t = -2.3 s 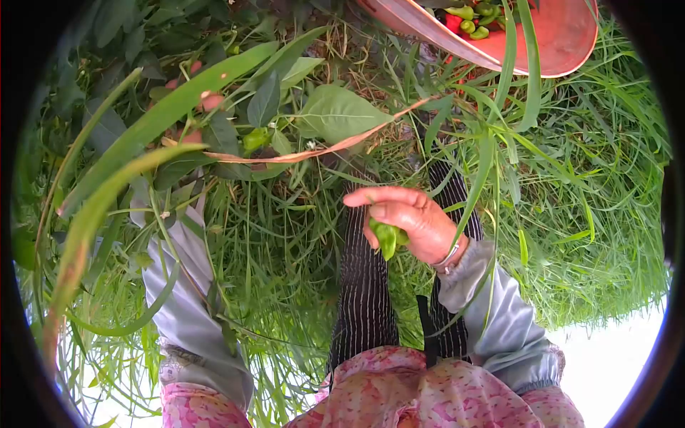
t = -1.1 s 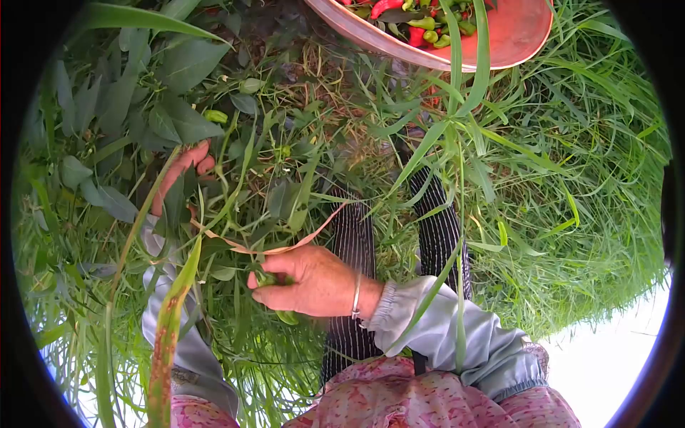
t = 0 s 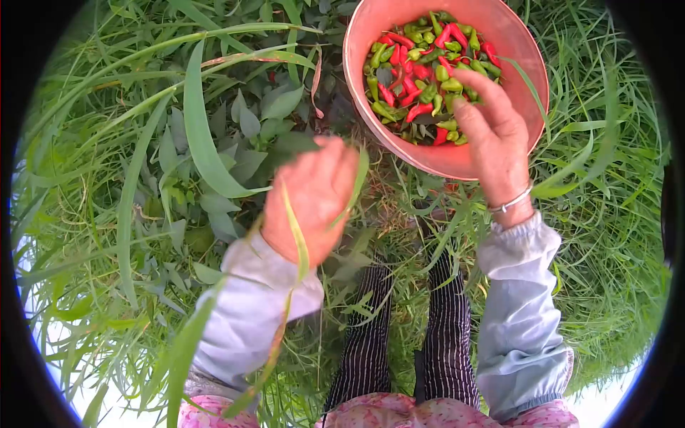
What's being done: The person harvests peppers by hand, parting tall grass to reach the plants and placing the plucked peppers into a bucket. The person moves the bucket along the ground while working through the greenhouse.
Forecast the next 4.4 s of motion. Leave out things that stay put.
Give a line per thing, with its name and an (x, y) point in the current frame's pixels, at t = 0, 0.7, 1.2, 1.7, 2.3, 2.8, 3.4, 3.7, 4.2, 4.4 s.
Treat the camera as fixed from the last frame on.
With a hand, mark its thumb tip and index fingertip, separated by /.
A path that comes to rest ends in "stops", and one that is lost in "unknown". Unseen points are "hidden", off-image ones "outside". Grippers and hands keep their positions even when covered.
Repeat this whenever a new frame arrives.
left hand: (336, 181)/(337, 151) (253, 254)/(253, 244) (247, 242)/(241, 220) (224, 190)/(227, 183) (194, 218)/(198, 208) (142, 188)/(147, 175) (142, 176)/(148, 170) (134, 173)/(139, 169) (142, 171)/(149, 166) (138, 176)/(143, 171)
right hand: (459, 109)/(460, 83) (347, 213)/(331, 196) (285, 247)/(273, 237) (308, 250)/(291, 243) (278, 253)/(268, 243) (323, 262)/(313, 253) (188, 198)/(188, 187) (233, 230)/(223, 206) (285, 246)/(279, 242) (285, 242)/(280, 239)

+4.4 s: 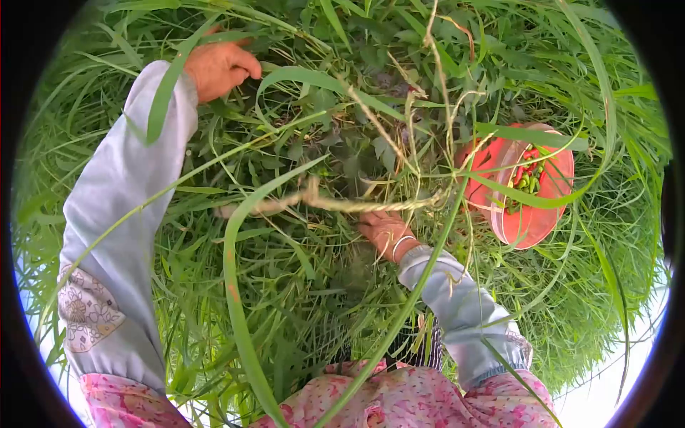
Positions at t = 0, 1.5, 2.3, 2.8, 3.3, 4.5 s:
left hand: (249, 76)/(262, 75) (275, 105)/(278, 101) (263, 159)/(272, 142) (279, 76)/(275, 74) (363, 79)/(361, 63) (276, 32)/(267, 21)
right hand: (373, 235)/(362, 228) (375, 242)/(368, 232) (375, 29)/(369, 1) (379, 24)/(373, 7) (303, 24)/(291, 5) (452, 16)/(432, 26)

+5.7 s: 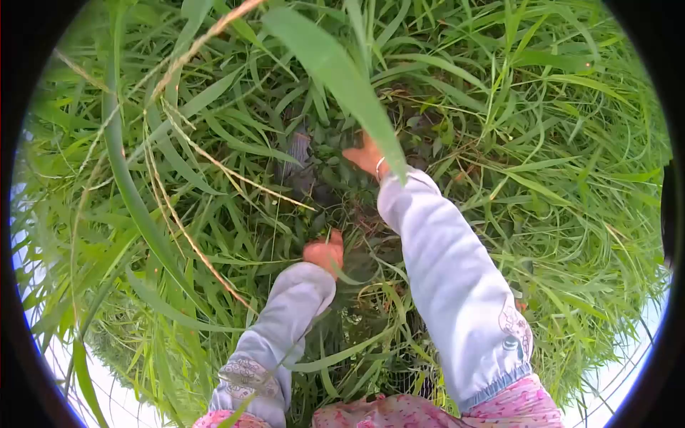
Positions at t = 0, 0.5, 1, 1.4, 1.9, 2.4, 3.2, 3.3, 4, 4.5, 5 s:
left hand: (333, 246)/(332, 234) (338, 252)/(338, 230) (311, 218)/(313, 214) (358, 217)/(367, 209) (355, 242)/(358, 235) (311, 204)/(310, 199) (260, 279)/(260, 267) (263, 280)/(266, 266) (393, 202)/(393, 192) (403, 232)/(404, 223) outside
right hand: (348, 154)/(369, 128) (367, 202)/(363, 182) (385, 220)/(377, 213) (375, 223)/(375, 212) (379, 223)/(373, 215) (383, 221)/(378, 214) (384, 223)/(378, 217) (384, 222)/(378, 213) (373, 220)/(370, 202) (414, 270)/(418, 239) outside/(389, 414)

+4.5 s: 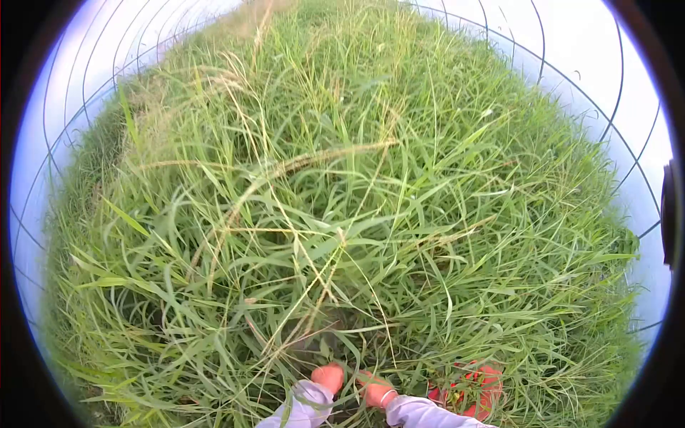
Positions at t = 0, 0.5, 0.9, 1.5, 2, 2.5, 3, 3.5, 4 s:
left hand: (343, 374)/(342, 370) outside outside outside outside outside outside outside outside
right hand: (358, 390)/(353, 375) outside/(334, 422) outside outside outside outside outside outside outside

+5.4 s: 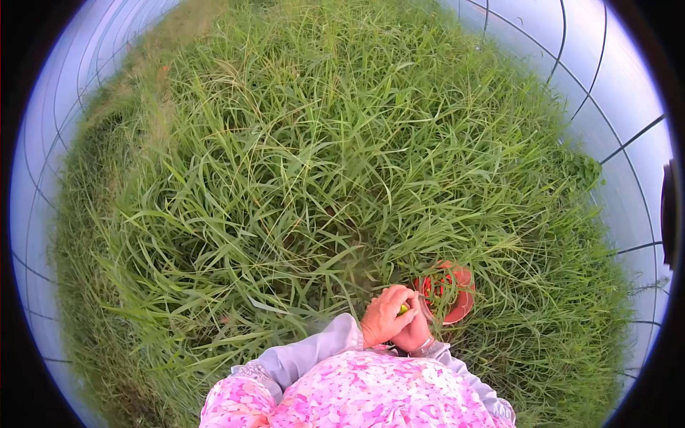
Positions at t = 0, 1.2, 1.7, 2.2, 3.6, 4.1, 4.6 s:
handful of green peppers: (404, 309) (461, 308) hidden hidden hidden hidden hidden
left hand: (414, 311)/(413, 295) (426, 327)/(422, 322) (436, 264)/(442, 258) (349, 256)/(333, 256) (423, 235)/(422, 233) (406, 232)/(411, 229) (401, 235)/(401, 233)
right hand: (416, 292)/(391, 291) (468, 309)/(462, 309) (436, 323)/(431, 323) (454, 331)/(450, 329) (445, 327)/(442, 325) (441, 333)/(438, 331) (434, 336)/(431, 334)

